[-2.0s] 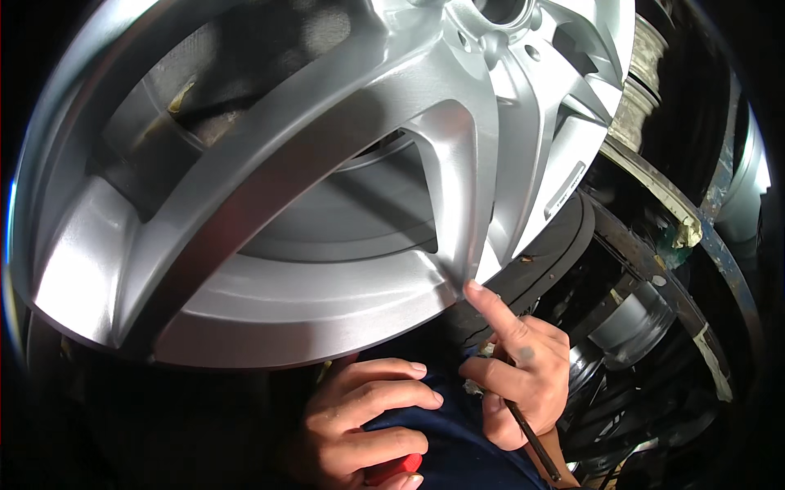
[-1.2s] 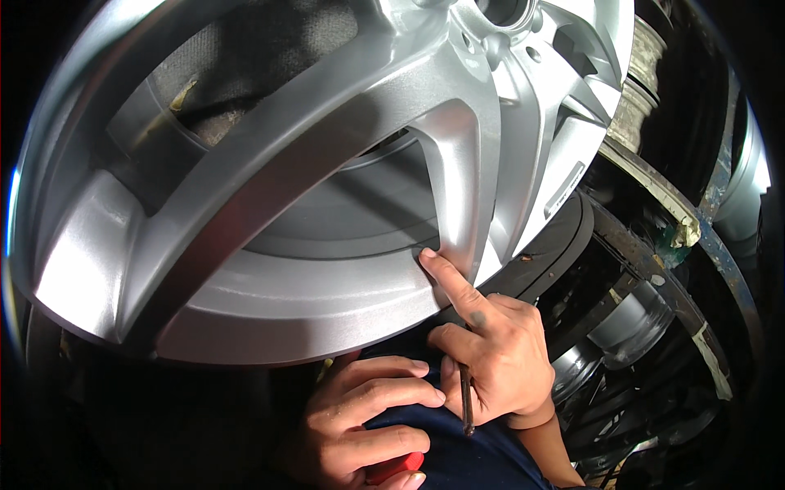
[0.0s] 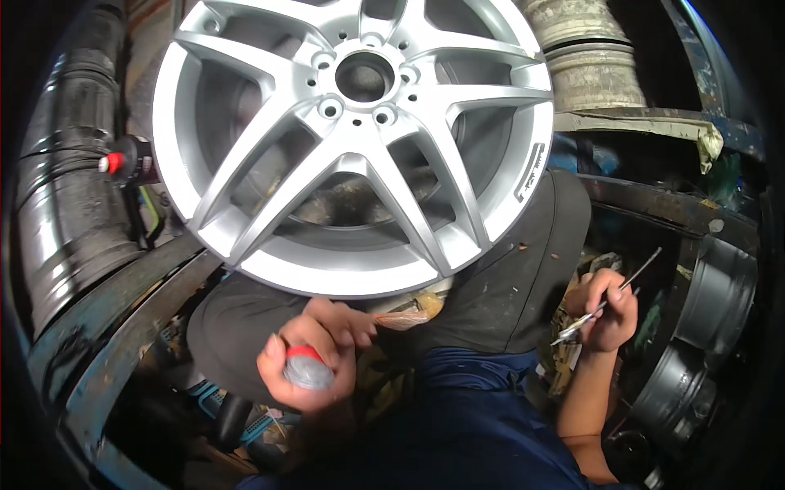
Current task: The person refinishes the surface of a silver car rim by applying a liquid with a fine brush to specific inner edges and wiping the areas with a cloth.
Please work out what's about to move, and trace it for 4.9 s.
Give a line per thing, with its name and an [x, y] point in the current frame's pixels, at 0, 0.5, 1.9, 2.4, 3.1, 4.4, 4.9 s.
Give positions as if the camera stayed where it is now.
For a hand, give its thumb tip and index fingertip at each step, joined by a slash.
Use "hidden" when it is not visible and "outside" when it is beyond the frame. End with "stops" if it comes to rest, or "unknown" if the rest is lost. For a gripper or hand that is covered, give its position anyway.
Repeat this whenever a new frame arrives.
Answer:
fine paintbrush: [606, 300] [594, 299] [583, 257] [587, 265] [597, 263] hidden hidden
small red paint cap: [308, 367] [299, 334] [358, 250] [391, 263] [393, 263] [355, 270] [369, 268]
left hand: [267, 335]/[330, 369] [259, 304]/[308, 323] [313, 224]/[373, 236] [354, 250]/[410, 270] [359, 243]/[408, 267] [310, 245]/[357, 254] [317, 245]/[371, 249]
right hand: [620, 290]/[593, 311] [605, 284]/[590, 289] [603, 252]/[587, 253] [614, 251]/[597, 249] [613, 249]/[596, 251] [599, 281]/[586, 279] [493, 13]/outside

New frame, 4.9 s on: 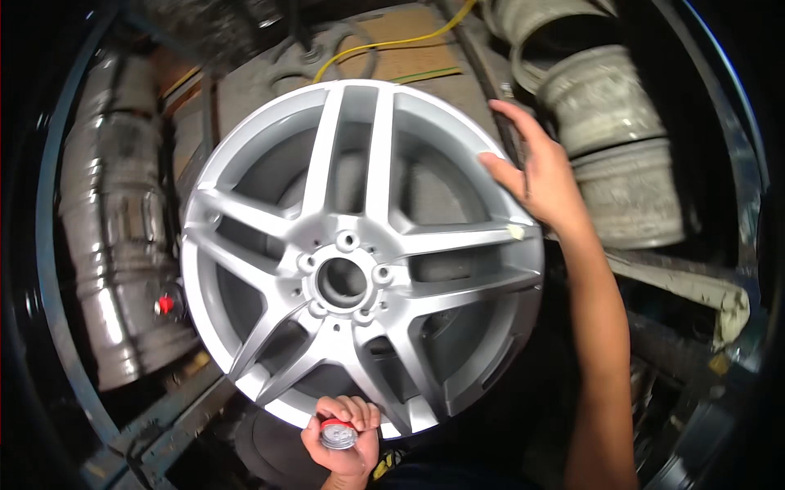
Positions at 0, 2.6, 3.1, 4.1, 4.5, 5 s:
silver car rim: [350, 269] [363, 281] [352, 274] [384, 261] [348, 273] [348, 273]
fine paintbrush: hidden hidden [520, 159] [524, 138] [509, 281] [444, 471]
small red paint cap: [339, 434] [366, 446] [344, 451] [391, 438] [399, 419] [423, 465]
left hand: [305, 415]/[344, 420] [336, 443]/[380, 444] [311, 438]/[356, 444] [368, 428]/[408, 426] [376, 404]/[407, 391] [404, 433]/[435, 427]
right hand: [486, 157]/[499, 104] [522, 163]/[522, 115] [496, 173]/[491, 124] [511, 141]/[510, 118] [427, 430]/[415, 401] [430, 484]/[418, 475]

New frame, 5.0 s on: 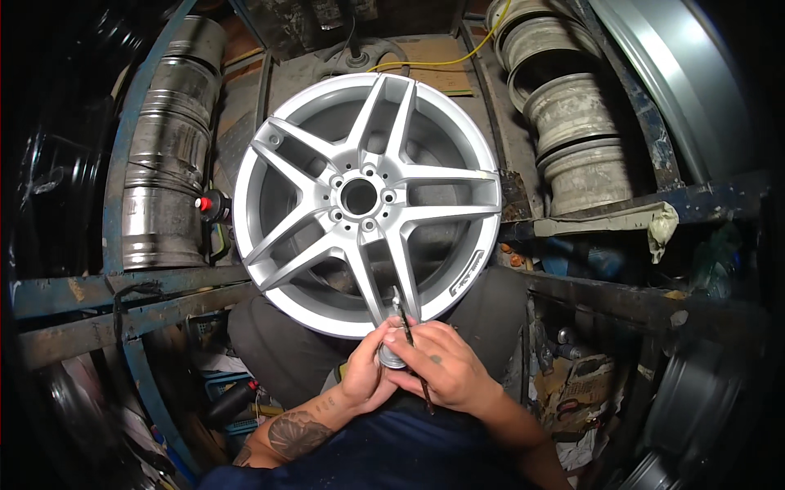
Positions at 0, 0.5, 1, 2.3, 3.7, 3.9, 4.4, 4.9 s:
fine paintbrush: [412, 350] [519, 335] [499, 300] [513, 312] [490, 300] [486, 300] [477, 319] [449, 337]
small red paint cap: [394, 352] [494, 323] [481, 288] [499, 291] [475, 288] [472, 289] [457, 308] [394, 359]
left hand: [382, 323]/[409, 322] [311, 302]/[312, 295] [338, 255]/[317, 228] [375, 288]/[372, 283] [400, 321]/[405, 288] [405, 333]/[408, 299] [406, 347]/[413, 318] [382, 330]/[415, 345]
right hand: [397, 378]/[389, 337] [482, 339]/[510, 307] [470, 298]/[495, 275] [485, 302]/[512, 281] [461, 300]/[482, 277] [459, 300]/[480, 277] [445, 321]/[465, 294] [424, 353]/[432, 319]

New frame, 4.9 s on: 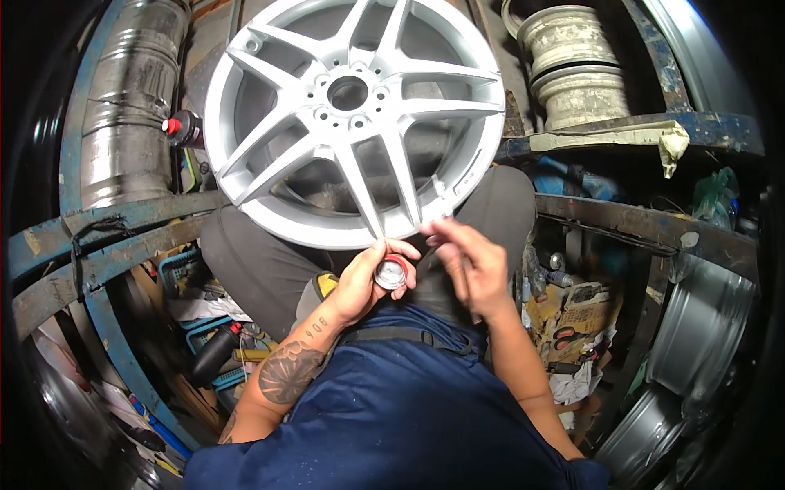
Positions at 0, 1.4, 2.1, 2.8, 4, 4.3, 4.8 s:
fine paintbrush: [456, 239] [479, 200] [476, 200] [478, 200] [479, 201] [487, 200] [440, 219]
small red paint cap: [391, 272] [406, 260] stops
left hand: [376, 238]/[414, 254] [421, 255]/[424, 261] [420, 250]/[421, 264] [421, 253]/[421, 264] [420, 250]/[422, 263] [422, 252]/[422, 266] [417, 258]/[419, 269]
right hand: [428, 259]/[435, 219] [444, 197]/[447, 191] [443, 198]/[446, 191] [446, 198]/[448, 189] [444, 200]/[447, 192] [463, 192]/[466, 186] [443, 245]/[419, 192]

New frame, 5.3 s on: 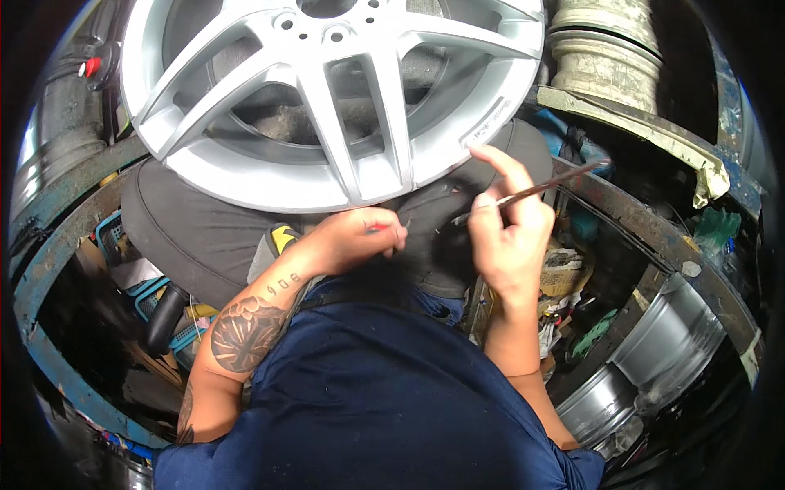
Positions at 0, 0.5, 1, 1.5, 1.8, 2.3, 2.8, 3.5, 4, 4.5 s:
silver car rim: [329, 59] [329, 59] [329, 59] [329, 59] [329, 59] [329, 59] [326, 5] [332, 1] [338, 5] [329, 21]
fine paintbrush: [527, 192] [568, 194] [532, 216] [543, 240] [460, 225] [351, 216] [234, 136] [205, 131] [199, 0] outside
small red paint cap: [378, 228] [351, 208] [349, 206] [356, 209] [361, 260] [333, 231] [215, 162] [191, 160] [176, 29] outside
left hand: [401, 232]/[398, 246] [379, 202]/[376, 138] [373, 202]/[368, 122] [381, 210]/[381, 159] [376, 241]/[396, 229] [349, 188]/[362, 193] [191, 129]/[218, 126] [173, 122]/[195, 113] outside outside
right hand: [483, 201]/[480, 152] [575, 187]/[559, 164] [525, 220]/[520, 179] [534, 244]/[513, 206] [428, 251]/[427, 252] [361, 247]/[382, 229] [438, 126]/[429, 94] [386, 148]/[387, 143] [383, 198]/[405, 154] [405, 179]/[414, 149]

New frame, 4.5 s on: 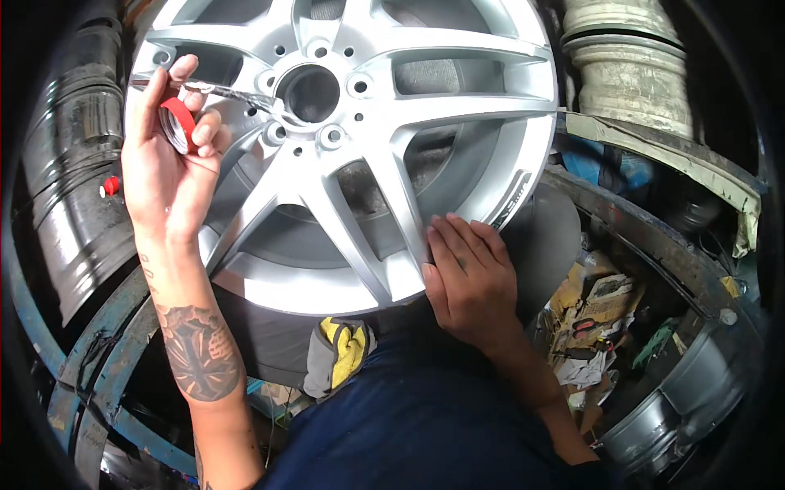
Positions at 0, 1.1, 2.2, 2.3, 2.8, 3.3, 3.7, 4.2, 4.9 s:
silver car rim: [321, 116] [319, 115] [324, 123] [324, 126] [327, 128] [327, 130] [326, 129] [328, 134] [324, 136]
fine paintbrush: [218, 92] [214, 62] [272, 66] [271, 71] hidden hidden hidden [192, 53] [188, 67]
small red paint cap: [178, 125] [177, 104] [166, 114] [168, 119] [170, 124] [162, 116] [156, 110] [150, 103] [148, 117]
left hand: [156, 85]/[194, 62] [148, 74]/[182, 48] [130, 74]/[148, 64] [131, 73]/[149, 63] [130, 68]/[145, 55] [127, 69]/[142, 58] [124, 72]/[141, 61] [137, 77]/[169, 43] [132, 89]/[158, 68]
right hand: [429, 269]/[436, 234] [430, 240]/[430, 217] [433, 236]/[433, 210] [433, 238]/[434, 211] [434, 237]/[436, 211] [434, 237]/[435, 212] [434, 228]/[432, 201] [426, 262]/[431, 290] [418, 245]/[417, 296]

